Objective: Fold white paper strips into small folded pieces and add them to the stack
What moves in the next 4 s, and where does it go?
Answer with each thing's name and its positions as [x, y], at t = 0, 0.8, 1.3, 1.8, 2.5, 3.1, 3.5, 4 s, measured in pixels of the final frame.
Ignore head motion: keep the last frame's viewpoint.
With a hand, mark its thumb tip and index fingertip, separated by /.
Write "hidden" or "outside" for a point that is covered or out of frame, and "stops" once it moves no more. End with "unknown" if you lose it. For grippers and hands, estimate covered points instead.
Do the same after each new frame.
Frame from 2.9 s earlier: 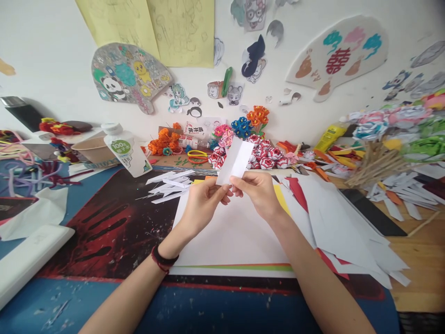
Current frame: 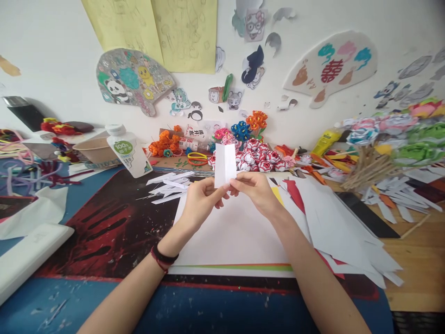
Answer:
white paper strip: [225, 165] [224, 164] [230, 163] [235, 168] [238, 169] [238, 169] [234, 172] [235, 168]
left hand: [231, 185]/[227, 192] [217, 186]/[226, 187] [224, 181]/[219, 160] [222, 180]/[222, 183] [223, 182]/[222, 187] [223, 181]/[222, 187] [221, 180]/[221, 188] [229, 186]/[226, 198]
right hand: [232, 182]/[230, 187] [232, 181]/[231, 185] [228, 185]/[224, 177] [225, 190]/[221, 179] [225, 187]/[221, 182] [227, 185]/[221, 182] [227, 187]/[224, 186] [230, 186]/[229, 188]

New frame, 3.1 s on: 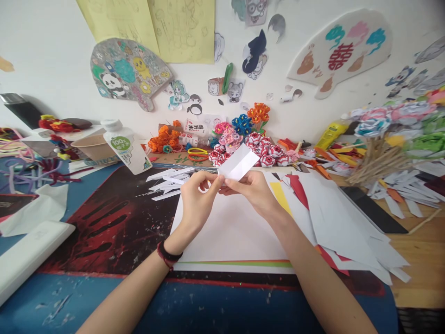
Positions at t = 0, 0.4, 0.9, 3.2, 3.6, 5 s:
white paper strip: [238, 163] [234, 167] [235, 163] [227, 190] [229, 188] [234, 189]
left hand: [222, 176]/[222, 183] [221, 176]/[221, 183] [229, 181]/[226, 194] [216, 179]/[219, 175] [219, 172]/[219, 175] [227, 181]/[221, 184]
right hand: [226, 180]/[221, 178] [227, 182]/[224, 182] [230, 181]/[229, 184] [222, 184]/[222, 188] [224, 182]/[224, 187] [226, 189]/[235, 195]

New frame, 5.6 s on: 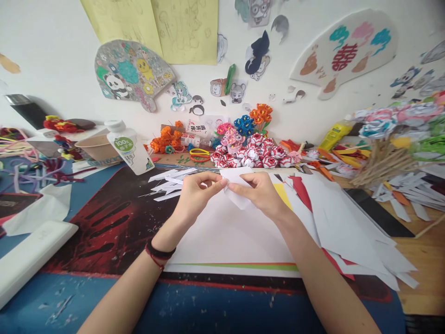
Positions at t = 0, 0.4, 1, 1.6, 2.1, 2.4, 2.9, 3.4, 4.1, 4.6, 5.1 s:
white paper strip: [237, 191] [237, 190] [237, 190] [237, 189] [236, 190] [237, 190] [236, 190] [239, 189] [241, 187] [239, 172] [230, 164]
left hand: [228, 180]/[225, 183] [224, 178]/[224, 183] [225, 177]/[223, 187] [229, 182]/[224, 185] [229, 182]/[224, 184] [230, 181]/[226, 185] [224, 178]/[223, 187] [228, 181]/[222, 196] [229, 183]/[224, 197] [223, 175]/[220, 177] [227, 179]/[226, 184]
right hand: [231, 184]/[248, 195] [231, 186]/[239, 195] [230, 187]/[244, 196] [230, 190]/[232, 191] [231, 192]/[231, 191] [231, 186]/[237, 194] [230, 187]/[239, 196] [233, 183]/[251, 193] [235, 182]/[241, 190] [238, 177]/[241, 159] [236, 176]/[236, 180]

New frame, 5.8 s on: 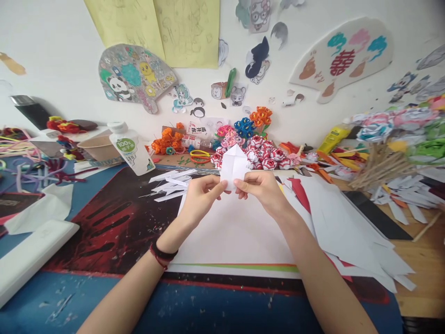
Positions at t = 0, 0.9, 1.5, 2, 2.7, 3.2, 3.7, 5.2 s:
left hand: [228, 182]/[229, 191] [229, 183]/[229, 192] [233, 184]/[231, 196] [238, 188]/[237, 193] [236, 189]/[236, 191] [241, 192]/[239, 191] [237, 187]/[235, 192] [236, 191]/[230, 198]
right hand: [234, 182]/[238, 190] [236, 184]/[238, 191] [236, 184]/[239, 192] [235, 183]/[235, 191] [235, 181]/[238, 188] [236, 180]/[238, 187] [235, 181]/[236, 189] [245, 188]/[245, 190]

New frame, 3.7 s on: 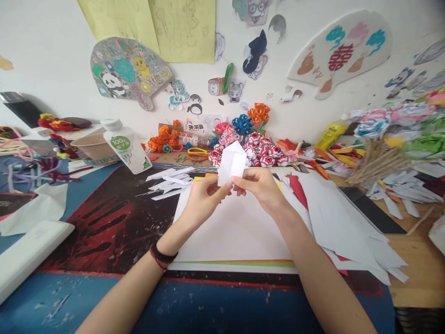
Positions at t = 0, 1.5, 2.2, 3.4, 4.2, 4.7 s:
left hand: [234, 185]/[233, 189] [233, 189]/[227, 195] [234, 185]/[229, 192] [227, 179]/[222, 179] [227, 178]/[225, 184] [223, 177]/[222, 183]
right hand: [232, 179]/[234, 186] [243, 186]/[242, 188] [235, 176]/[236, 184] [231, 182]/[226, 178] stops

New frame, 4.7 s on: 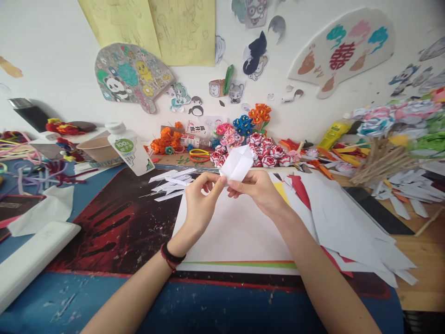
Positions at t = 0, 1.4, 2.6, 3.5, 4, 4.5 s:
white paper strip: [237, 164] [238, 165] [238, 165] [239, 167] [234, 179] [230, 206]
left hand: [225, 178]/[223, 184] [225, 178]/[222, 187] [235, 187]/[229, 194] [227, 179]/[224, 186] [223, 182]/[219, 183] [220, 203]/[217, 202]
right hand: [231, 184]/[226, 181] [231, 183]/[229, 183] [234, 185]/[234, 185] [233, 181]/[229, 181] [241, 171]/[239, 173] [238, 207]/[242, 204]

